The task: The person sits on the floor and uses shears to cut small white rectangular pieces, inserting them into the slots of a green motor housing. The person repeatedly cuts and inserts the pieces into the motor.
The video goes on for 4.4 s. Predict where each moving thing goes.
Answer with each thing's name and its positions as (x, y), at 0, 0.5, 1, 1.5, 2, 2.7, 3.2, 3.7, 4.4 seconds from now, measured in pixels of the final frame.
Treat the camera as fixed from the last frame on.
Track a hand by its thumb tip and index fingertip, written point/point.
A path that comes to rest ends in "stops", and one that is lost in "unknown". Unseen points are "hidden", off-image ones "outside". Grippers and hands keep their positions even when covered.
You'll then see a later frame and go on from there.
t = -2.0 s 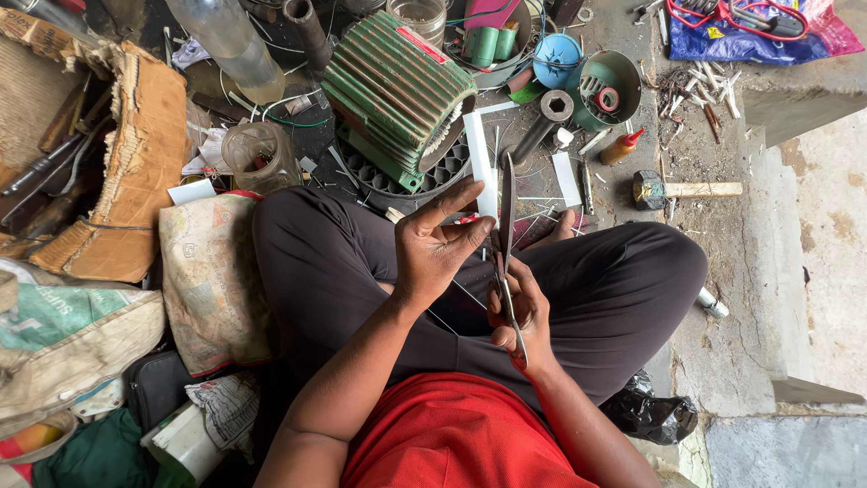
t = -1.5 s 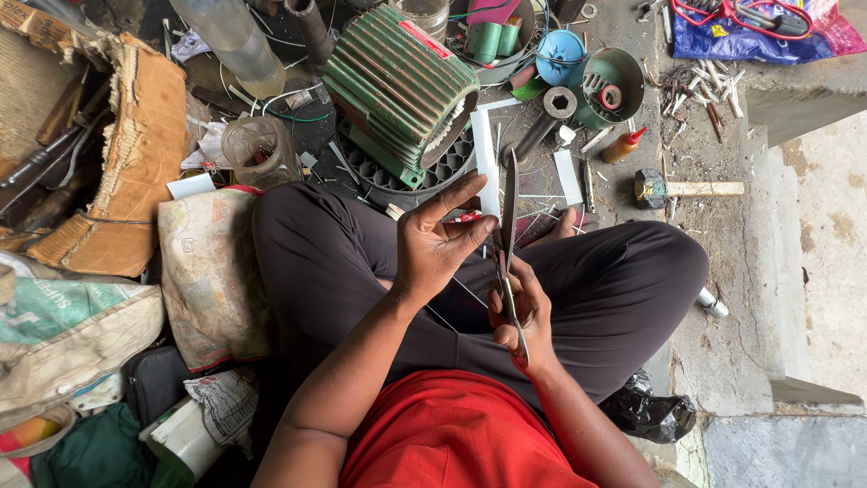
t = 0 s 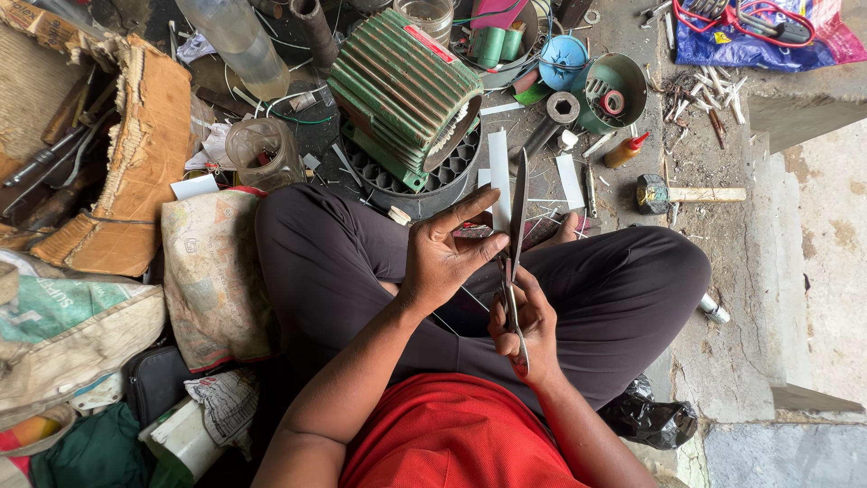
narrow white paper strip: (500, 180) (502, 191) (503, 196) (502, 200) (495, 210) (502, 219) (505, 227) (504, 230) (509, 241)
left hand: (502, 241)/(494, 192) (505, 250)/(497, 199) (504, 254)/(498, 203) (504, 254)/(488, 191) (495, 210)/(471, 176) (498, 215)/(459, 200) (500, 222)/(459, 210) (499, 222)/(457, 210) (504, 235)/(463, 218)
right hand: (507, 350)/(506, 262) (507, 350)/(504, 263) (502, 348)/(504, 263) (501, 345)/(505, 261) (505, 346)/(499, 262) (507, 346)/(502, 262) (510, 345)/(503, 263) (489, 332)/(502, 264) (509, 347)/(507, 261)

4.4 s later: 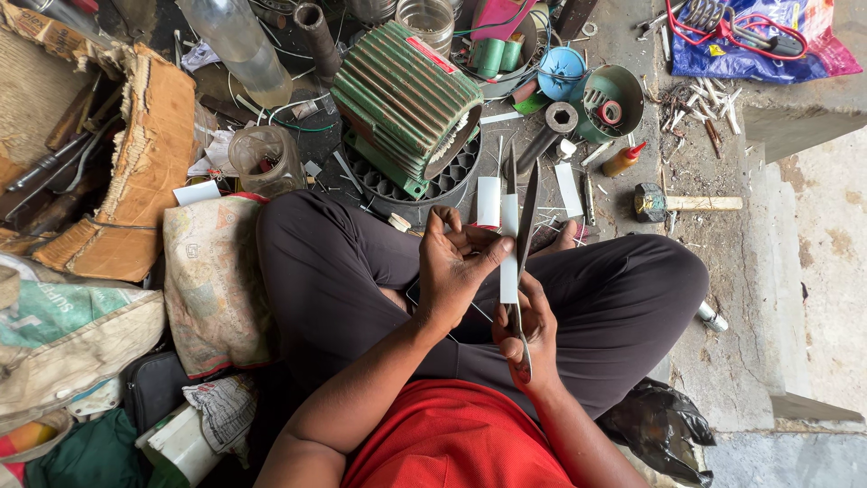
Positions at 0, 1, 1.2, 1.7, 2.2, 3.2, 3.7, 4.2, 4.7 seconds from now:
large metal shears: (518, 267) (515, 268) (514, 268) (516, 266) (519, 266) (553, 232) (571, 242) (570, 234) (533, 238)
narrow white paper strip: (509, 248) (507, 256) (506, 257) (508, 262) (511, 271) (491, 240) (494, 250) (485, 246) (475, 242)
wide white paper piece: (489, 201) (489, 201) (489, 201) (489, 201) (489, 201) (489, 201) (489, 201) (499, 197) (495, 237)
left hand: (504, 242)/(464, 225) (502, 229)/(462, 214) (501, 230)/(459, 216) (502, 235)/(463, 219) (508, 242)/(467, 225) (479, 222)/(476, 217) (494, 237)/(490, 234) (496, 209)/(491, 203) (485, 235)/(478, 232)
right hand: (509, 352)/(507, 268) (508, 352)/(505, 271) (505, 351)/(503, 272) (503, 349)/(506, 271) (507, 348)/(510, 269) (515, 279)/(532, 255) (535, 266)/(553, 251) (532, 264)/(564, 248) (521, 269)/(539, 241)

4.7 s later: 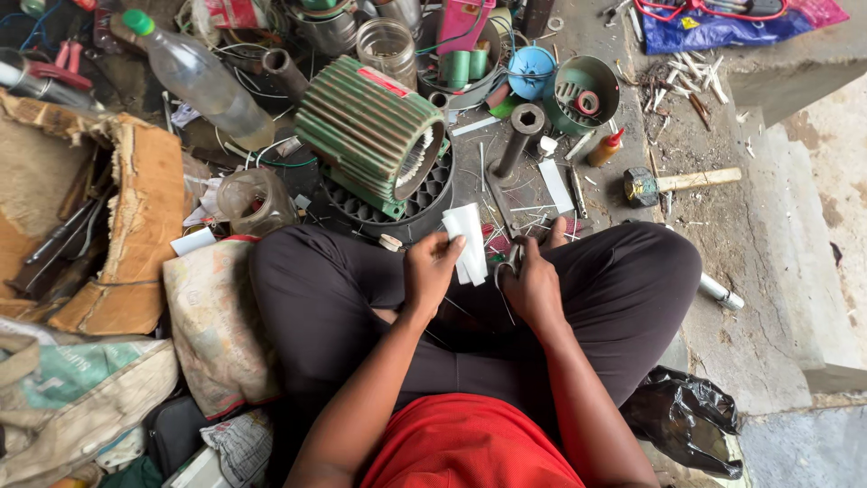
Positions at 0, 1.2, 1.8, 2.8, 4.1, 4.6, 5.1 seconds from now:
large metal shears: (511, 237) (468, 226) (468, 226) (468, 226) (491, 233) (496, 224) (497, 304)
narrow white paper strip: (457, 248) (449, 258) (445, 259) (442, 261) (396, 263) (392, 258) hidden
wide white paper piece: (470, 241) (461, 248) (456, 248) (453, 250) (407, 255) (404, 249) (394, 219)
left hand: (464, 240)/(459, 238) (431, 245)/(442, 240) (427, 242)/(437, 240) (421, 240)/(430, 236) (377, 235)/(381, 245) (373, 228)/(379, 240) (356, 197)/(362, 201)
right hand: (507, 269)/(522, 239) (484, 284)/(485, 271) (480, 287)/(481, 276) (475, 290)/(478, 281) (492, 249)/(504, 235) (495, 238)/(514, 218) (494, 351)/(503, 297)

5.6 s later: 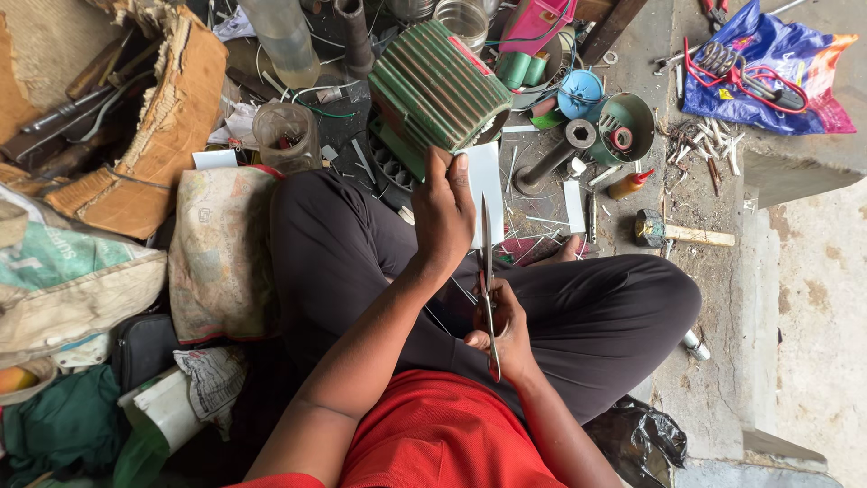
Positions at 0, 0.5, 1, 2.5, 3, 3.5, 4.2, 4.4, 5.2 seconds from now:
large metal shears: (488, 287) (484, 279) (486, 277) (489, 276) (490, 280) (493, 278) (495, 278) stops
wide white paper piece: (482, 195) (487, 194) (490, 194) (497, 196) (499, 201) (504, 205) (503, 206) (501, 206) (497, 202)
left hand: (462, 159)/(457, 162) (473, 161)/(461, 171) (474, 161)/(464, 172) (476, 164)/(468, 178) (480, 168)/(470, 185) (488, 174)/(480, 187) (485, 176)/(478, 190) (484, 176)/(475, 191) (485, 199)/(476, 192)

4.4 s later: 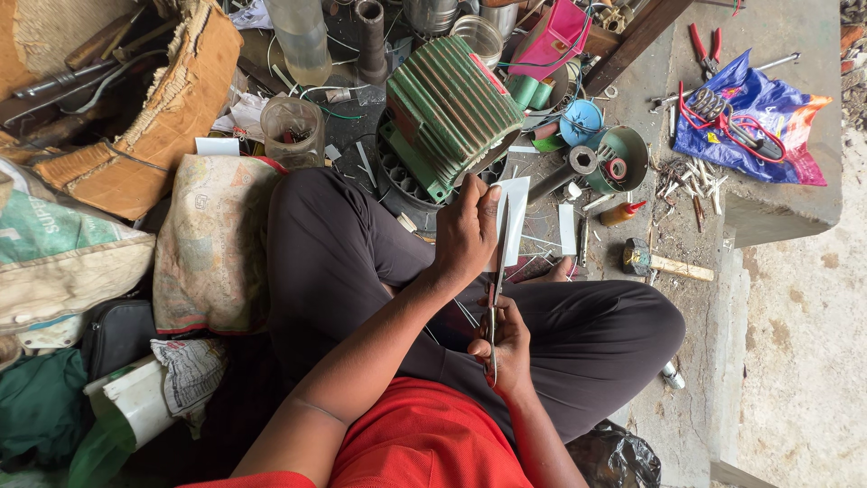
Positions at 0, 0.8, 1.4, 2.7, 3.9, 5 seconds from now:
wide white paper piece: (508, 221) (504, 217) (510, 224) (511, 235) (510, 246) (510, 254)
left hand: (495, 191)/(484, 204) (494, 212)/(485, 206) (497, 225)/(488, 233) (499, 224)/(492, 234) (503, 233)/(492, 244) (505, 226)/(495, 237)
right hand: (474, 349)/(480, 302) (476, 340)/(480, 299) (477, 336)/(482, 296) (482, 342)/(485, 297) (486, 335)/(487, 299) (486, 334)/(486, 300)

